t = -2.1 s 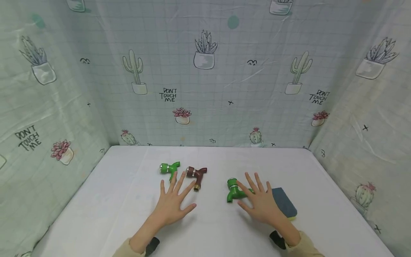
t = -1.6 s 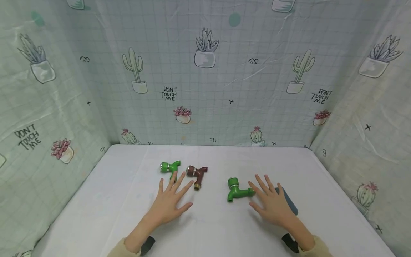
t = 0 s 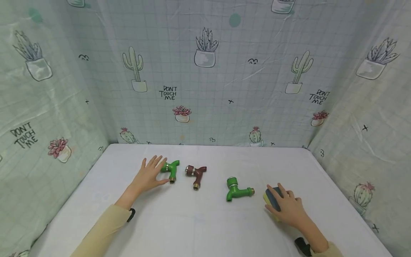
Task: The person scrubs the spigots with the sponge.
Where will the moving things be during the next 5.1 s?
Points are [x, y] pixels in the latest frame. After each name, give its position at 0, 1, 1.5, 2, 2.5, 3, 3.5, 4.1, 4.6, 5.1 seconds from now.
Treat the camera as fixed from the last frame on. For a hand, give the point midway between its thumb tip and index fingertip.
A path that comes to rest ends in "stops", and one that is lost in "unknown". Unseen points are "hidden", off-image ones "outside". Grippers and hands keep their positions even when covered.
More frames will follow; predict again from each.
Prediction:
green spigot: [172, 168] [173, 168] [173, 167] [177, 167] [187, 169] [199, 174] [209, 178] [212, 179] [213, 181] [208, 180]
blue and yellow sponge: [275, 198] [276, 197] [278, 197] [273, 193] [261, 189] [251, 188] [239, 187] [242, 187] [235, 187] [225, 187]
left hand: [166, 170] [169, 171] [170, 173] [173, 175] [180, 177] [193, 184] [201, 189] [204, 191] [206, 194] [210, 194]
right hand: [267, 196] [268, 197] [269, 199] [267, 196] [254, 194] [242, 194] [230, 195] [231, 195] [225, 196] [215, 198]

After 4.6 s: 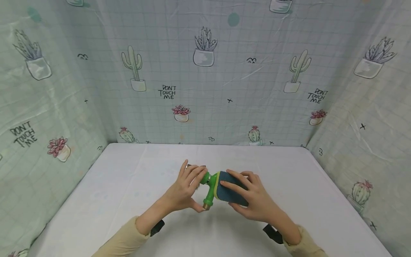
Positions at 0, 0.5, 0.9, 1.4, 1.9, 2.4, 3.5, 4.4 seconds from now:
blue and yellow sponge: [232, 188] [222, 190] [223, 190] [237, 184] [225, 199] [230, 186] [226, 185] [234, 183]
right hand: [224, 195] [214, 197] [216, 196] [228, 188] [218, 207] [222, 192] [219, 189] [226, 186]

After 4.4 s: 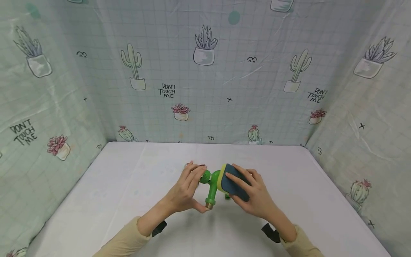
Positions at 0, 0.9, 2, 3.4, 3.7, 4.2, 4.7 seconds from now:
green spigot: [213, 178] [211, 175] [212, 177] [218, 193] [217, 194] [215, 187] [212, 177]
blue and yellow sponge: [234, 182] [226, 190] [235, 186] [227, 174] [226, 174] [232, 168] [232, 175]
left hand: [207, 191] [207, 189] [206, 191] [212, 209] [212, 211] [209, 206] [206, 190]
right hand: [227, 186] [219, 194] [228, 190] [220, 178] [218, 178] [226, 171] [225, 177]

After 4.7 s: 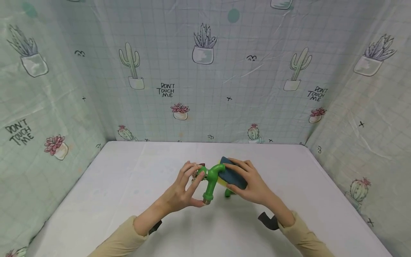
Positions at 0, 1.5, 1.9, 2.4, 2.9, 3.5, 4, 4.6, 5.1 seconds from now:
green spigot: [211, 176] [204, 175] [208, 178] [209, 181] [207, 186] [205, 174] [205, 175] [212, 186] [212, 184]
blue and yellow sponge: [232, 174] [224, 187] [226, 181] [225, 176] [225, 178] [220, 194] [221, 186] [227, 173] [229, 172]
left hand: [205, 190] [204, 182] [208, 185] [209, 185] [209, 187] [206, 185] [208, 185] [212, 197] [212, 196]
right hand: [225, 176] [217, 194] [219, 185] [219, 180] [218, 182] [214, 200] [216, 191] [220, 174] [224, 174]

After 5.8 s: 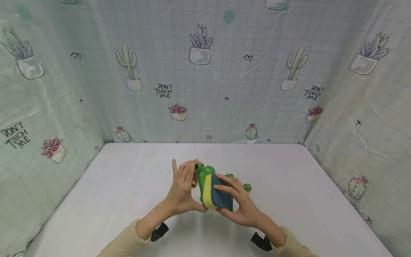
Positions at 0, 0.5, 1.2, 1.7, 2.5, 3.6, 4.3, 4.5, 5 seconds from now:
green spigot: [203, 175] [202, 174] [203, 175] [202, 177] [206, 176] [209, 182] [209, 183] [208, 181] [206, 177]
blue and yellow sponge: [218, 192] [222, 180] [223, 182] [228, 178] [230, 184] [230, 184] [229, 177] stops
right hand: [214, 198] [218, 187] [217, 191] [223, 183] [229, 175] [228, 178] [224, 180] [223, 179] [224, 182]

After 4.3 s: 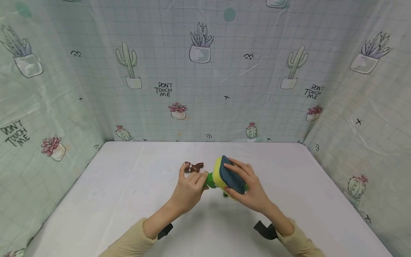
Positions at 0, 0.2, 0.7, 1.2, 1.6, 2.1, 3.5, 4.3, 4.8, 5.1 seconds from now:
blue and yellow sponge: [229, 176] [228, 174] [229, 176] [228, 174] [229, 174] [229, 173] [226, 173] [224, 168] [225, 166] [221, 165]
right hand: [224, 178] [223, 177] [224, 180] [223, 178] [224, 177] [223, 174] [219, 175] [216, 173] [218, 169] [214, 169]

